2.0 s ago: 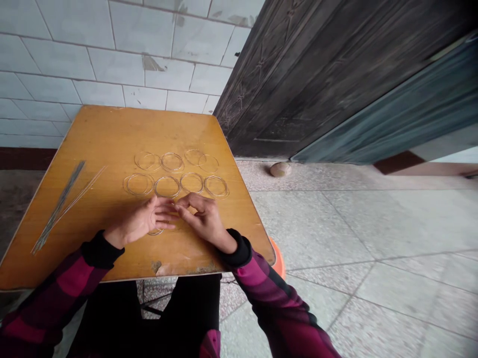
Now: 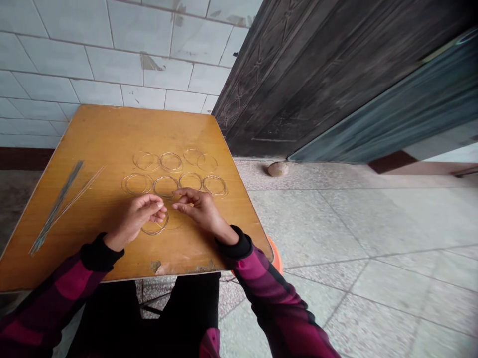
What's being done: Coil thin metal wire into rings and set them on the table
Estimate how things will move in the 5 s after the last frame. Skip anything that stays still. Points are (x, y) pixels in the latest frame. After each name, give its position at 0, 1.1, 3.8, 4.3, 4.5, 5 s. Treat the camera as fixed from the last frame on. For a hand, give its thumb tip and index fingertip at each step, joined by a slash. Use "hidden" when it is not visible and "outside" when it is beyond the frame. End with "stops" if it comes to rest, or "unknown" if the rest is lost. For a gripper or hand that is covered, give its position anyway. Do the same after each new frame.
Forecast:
thin metal wire: (78, 196) (78, 196) (78, 196) (75, 200) (76, 200) (80, 182)
left hand: (164, 203)/(163, 205) (146, 201)/(148, 204) unknown
right hand: (172, 206)/(172, 196) (173, 204)/(170, 201) (173, 206)/(171, 208) stops

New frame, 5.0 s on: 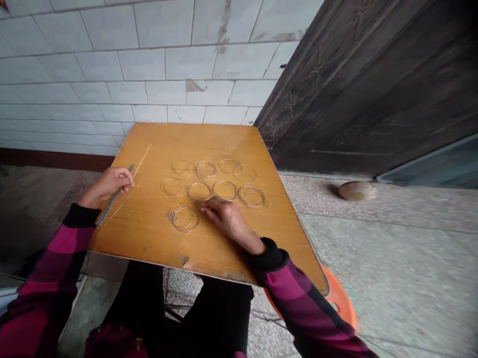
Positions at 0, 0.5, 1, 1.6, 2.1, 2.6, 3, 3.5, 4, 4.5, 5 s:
thin metal wire: (133, 179) (193, 199) (187, 200) (191, 202) (195, 205) (196, 208) (195, 212) (195, 220) (195, 220) (197, 206) (197, 204)
left hand: (132, 182)/(131, 182) (193, 190)/(189, 189) (169, 175)/(169, 181) (166, 180)/(167, 200) (183, 196)/(179, 212) (186, 201)/(183, 213) (190, 206)/(185, 214) (194, 216)/(189, 224) (195, 221)/(194, 227) (187, 195)/(184, 199) (189, 198)/(189, 200)
right hand: (204, 207)/(201, 209) (206, 219)/(194, 211) (222, 223)/(217, 220) (226, 183)/(224, 208) (211, 196)/(214, 216) (203, 204)/(206, 216) (197, 210)/(204, 219) (196, 221)/(201, 228) (196, 223)/(198, 228) (183, 221)/(196, 181) (190, 213)/(199, 181)

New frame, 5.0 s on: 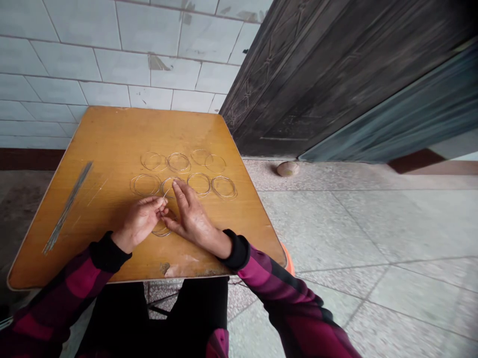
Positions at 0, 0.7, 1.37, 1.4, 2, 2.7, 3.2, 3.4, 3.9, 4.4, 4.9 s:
left hand: (163, 201)/(163, 203) (160, 197)/(157, 200) (160, 197)/(156, 201) (160, 198)/(156, 202) (163, 202)/(161, 205) (164, 201)/(160, 208) (163, 202)/(161, 205) (162, 208)/(161, 211) (164, 213)/(164, 211) (163, 211)/(162, 212) (165, 208)/(164, 210)
right hand: (165, 216)/(173, 180) (164, 219)/(171, 180) (164, 230)/(180, 173) (165, 231)/(180, 173) (167, 229)/(179, 178) (167, 229)/(179, 175) (172, 232)/(178, 174) (173, 236)/(176, 178) (168, 237)/(166, 185) (168, 230)/(167, 186) (169, 213)/(166, 207)

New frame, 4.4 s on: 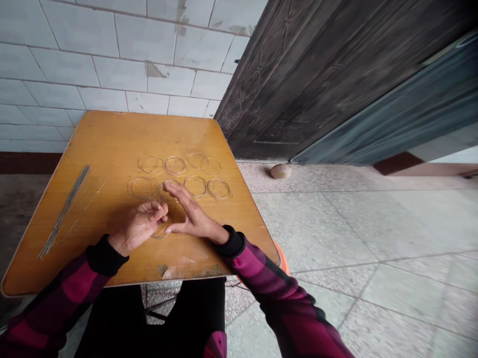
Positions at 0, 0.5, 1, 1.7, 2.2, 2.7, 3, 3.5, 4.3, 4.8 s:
thin metal wire: (172, 207) (165, 207) (163, 209) (160, 209) (159, 209) (159, 206) (157, 208) (157, 211) (164, 214) (163, 211)
left hand: (161, 213)/(159, 214) (162, 211)/(162, 212) (170, 215)/(165, 211) (170, 220)/(172, 191) (168, 215)/(171, 192) (170, 228)/(161, 181) (166, 233)/(159, 183) (166, 235)/(159, 189) (161, 198)/(178, 209) (152, 192)/(170, 200)
right hand: (165, 232)/(164, 188) (166, 215)/(163, 209) (170, 208)/(172, 213) (173, 208)/(172, 213) (171, 208)/(172, 212) (178, 203)/(179, 208) (175, 205)/(175, 210) (173, 207)/(170, 211) (174, 211)/(177, 215) (174, 204)/(172, 199)

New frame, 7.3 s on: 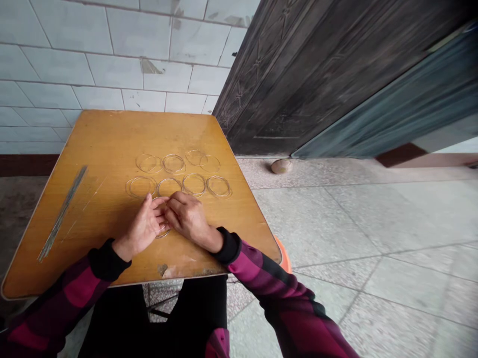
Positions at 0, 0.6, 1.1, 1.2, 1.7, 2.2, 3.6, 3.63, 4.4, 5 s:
thin metal wire: (161, 213) (162, 213) (164, 211) (163, 210) (155, 213) (158, 215) (172, 209) (171, 209) (170, 210) (169, 212)
left hand: (150, 191)/(168, 199) (150, 192)/(171, 197) (150, 192)/(163, 203) (146, 190)/(161, 202) (143, 187)/(154, 206) (154, 194)/(160, 215) (161, 206)/(159, 209) (160, 205)/(159, 208) (162, 206)/(162, 209) (156, 200)/(155, 202)
right hand: (168, 207)/(167, 211) (172, 201)/(172, 204) (175, 198)/(177, 203) (174, 199)/(174, 201) (171, 208)/(165, 207) (170, 206)/(168, 208) (165, 221)/(165, 187) (162, 225)/(165, 185) (160, 220)/(163, 186) (174, 196)/(171, 197)

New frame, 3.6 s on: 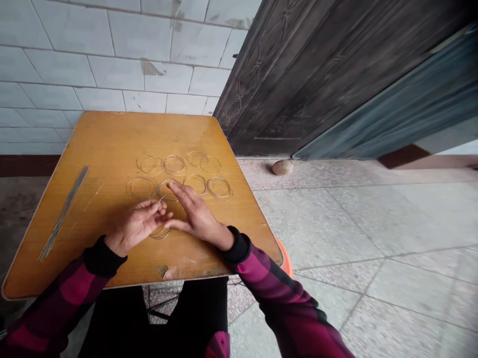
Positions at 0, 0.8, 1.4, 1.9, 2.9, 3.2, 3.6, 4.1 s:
thin metal wire: (172, 210) (171, 211) (169, 213) (159, 223) stops
left hand: (160, 206)/(160, 209) (163, 207)/(163, 209) (156, 201)/(156, 203) (153, 198)/(157, 198) (143, 220)/(141, 225) (138, 217)/(139, 217) (80, 211)/(82, 211) (89, 207)/(89, 212)
right hand: (163, 226)/(166, 186) (161, 221)/(163, 187) (174, 197)/(171, 198) (178, 191)/(177, 193) (185, 183)/(184, 186) (187, 183)/(185, 186) (185, 185)/(184, 187) (183, 185)/(182, 187)

